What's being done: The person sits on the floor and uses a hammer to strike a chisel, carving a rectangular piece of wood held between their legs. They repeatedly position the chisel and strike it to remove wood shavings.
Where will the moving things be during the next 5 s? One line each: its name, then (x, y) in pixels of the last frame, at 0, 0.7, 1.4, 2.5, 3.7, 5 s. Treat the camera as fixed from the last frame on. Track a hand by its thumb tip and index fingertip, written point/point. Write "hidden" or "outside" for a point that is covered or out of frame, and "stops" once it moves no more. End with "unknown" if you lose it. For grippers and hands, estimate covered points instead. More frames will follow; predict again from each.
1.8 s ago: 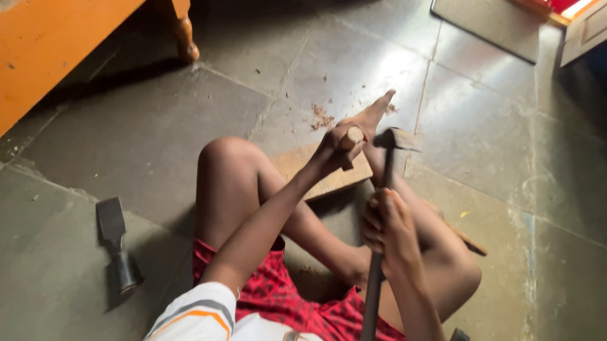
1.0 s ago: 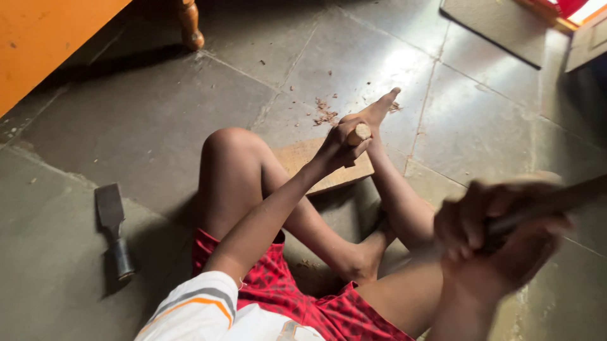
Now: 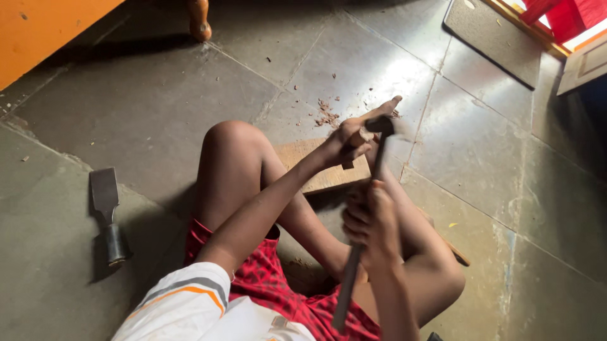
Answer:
claw hammer with metal handle: (368, 204) (388, 202) (487, 209) (471, 193) (454, 192) (514, 196)
left hand: (368, 142)/(375, 134) (369, 121)/(374, 137) (370, 143)/(372, 140) (365, 142)/(369, 132) (365, 141)/(367, 140) (366, 147)/(368, 141)
right hand: (382, 184)/(369, 202) (391, 210)/(377, 213) (477, 224)/(440, 224) (477, 206)/(441, 213) (459, 207)/(447, 203) (505, 209)/(462, 220)

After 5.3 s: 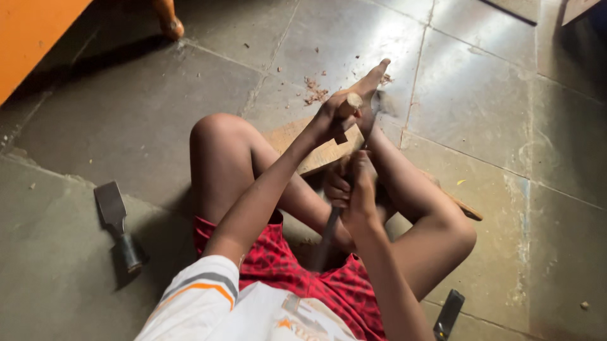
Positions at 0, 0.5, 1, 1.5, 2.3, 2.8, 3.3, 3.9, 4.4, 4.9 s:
claw hammer with metal handle: (351, 175) (468, 152) (384, 183) (347, 206) (357, 208) (358, 208) (354, 211) (349, 207) (348, 214) (347, 206)
wooden-handled chisel: (343, 111) (343, 112) (331, 114) (313, 123) (304, 129) (336, 119) (319, 116) (324, 119) (331, 123) (336, 117)
left hand: (354, 115)/(356, 113) (353, 120)/(354, 115) (345, 118)/(346, 112) (337, 114)/(328, 111) (313, 107)/(313, 120) (373, 101)/(371, 112) (375, 112)/(365, 105) (384, 94)/(376, 94) (354, 113)/(348, 101) (386, 108)/(381, 106)
right hand: (410, 149)/(386, 174) (465, 149)/(440, 153) (381, 174)/(376, 184) (343, 190)/(349, 199) (356, 191)/(358, 198) (356, 192)/(359, 201) (353, 193)/(356, 202) (348, 192)/(352, 203) (347, 190)/(350, 201) (346, 191)/(349, 199)

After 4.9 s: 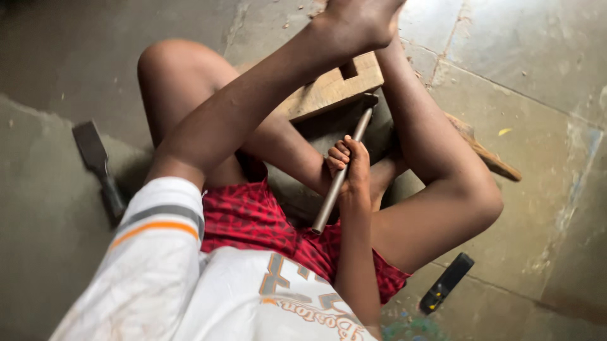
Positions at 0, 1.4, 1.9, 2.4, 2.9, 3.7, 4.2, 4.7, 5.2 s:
claw hammer with metal handle: (348, 154) (350, 159) (350, 161) (358, 163) (353, 163) stops
wooden-handled chisel: (341, 33) (337, 45) (335, 44) (374, 33) (362, 33) (377, 27) (385, 24) (267, 86) (302, 65)
left hand: (419, 19)/(412, 14) (392, 19)/(385, 24) (380, 19)/(375, 13) (410, 17)/(415, 13) (384, 21)/(390, 17) unknown

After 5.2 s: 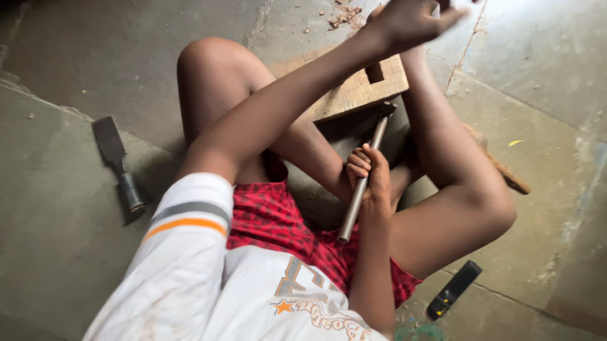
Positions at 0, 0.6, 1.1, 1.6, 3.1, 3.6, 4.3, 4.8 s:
wooden-handled chisel: (336, 63) (372, 43) (358, 35) (310, 25) (387, 22) (391, 24) (403, 20) (399, 27)
right hand: (365, 146)/(369, 156) (370, 145)/(373, 156) (373, 142)/(376, 152) (374, 140)/(377, 144) (371, 146)/(375, 157) (368, 144)/(364, 141) (379, 148)/(376, 143) (377, 145)/(373, 138)

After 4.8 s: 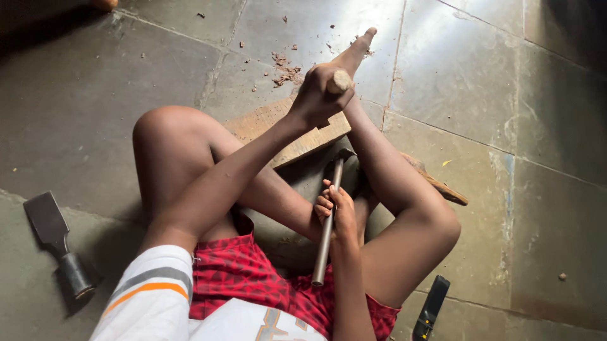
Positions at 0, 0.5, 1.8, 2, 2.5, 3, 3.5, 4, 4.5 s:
claw hammer with metal handle: (331, 210) (370, 209) (424, 132) (416, 133) (407, 157) (431, 130) (405, 143) (402, 131) (367, 158)
wooden-handled chisel: (330, 92) (345, 92) (343, 93) (343, 94) (337, 94) (349, 83) (341, 95) (342, 87) (336, 101)
left hand: (351, 85)/(345, 87) (367, 93)/(354, 95) (363, 93)/(358, 90) (361, 94)/(354, 91) (361, 95)/(355, 86) (361, 96)/(356, 89) (360, 95)/(357, 90) (360, 93)/(353, 93) (362, 92)/(360, 87)
right hand: (333, 186)/(327, 182) (377, 188)/(366, 177) (429, 106)/(416, 118) (403, 120)/(402, 134) (401, 138)/(396, 154) (423, 118)/(416, 134) (397, 119)/(392, 132) (403, 123)/(401, 119) (361, 132)/(358, 138)

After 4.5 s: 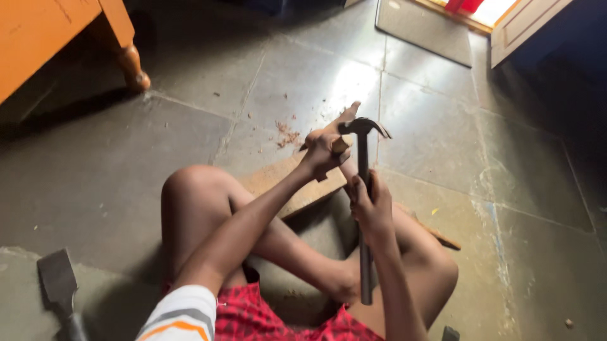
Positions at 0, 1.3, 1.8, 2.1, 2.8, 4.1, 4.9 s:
claw hammer with metal handle: (364, 194) (343, 184) (334, 207) (396, 212) (386, 196) (347, 212) (356, 219)
wooden-handled chisel: (332, 152) (322, 140) (305, 139) (296, 141) (301, 123) (291, 126) (307, 139)
left hand: (353, 143)/(351, 139) (338, 138)/(340, 131) (314, 132)/(323, 138) (315, 141)/(305, 141) (319, 124)/(307, 125) (311, 113)/(304, 110) (323, 134)/(316, 135)
right hand: (356, 173)/(355, 177) (330, 176)/(332, 173) (331, 186)/(331, 185) (390, 213)/(382, 210) (384, 197)/(371, 195) (351, 186)/(346, 191) (354, 193)/(349, 192)

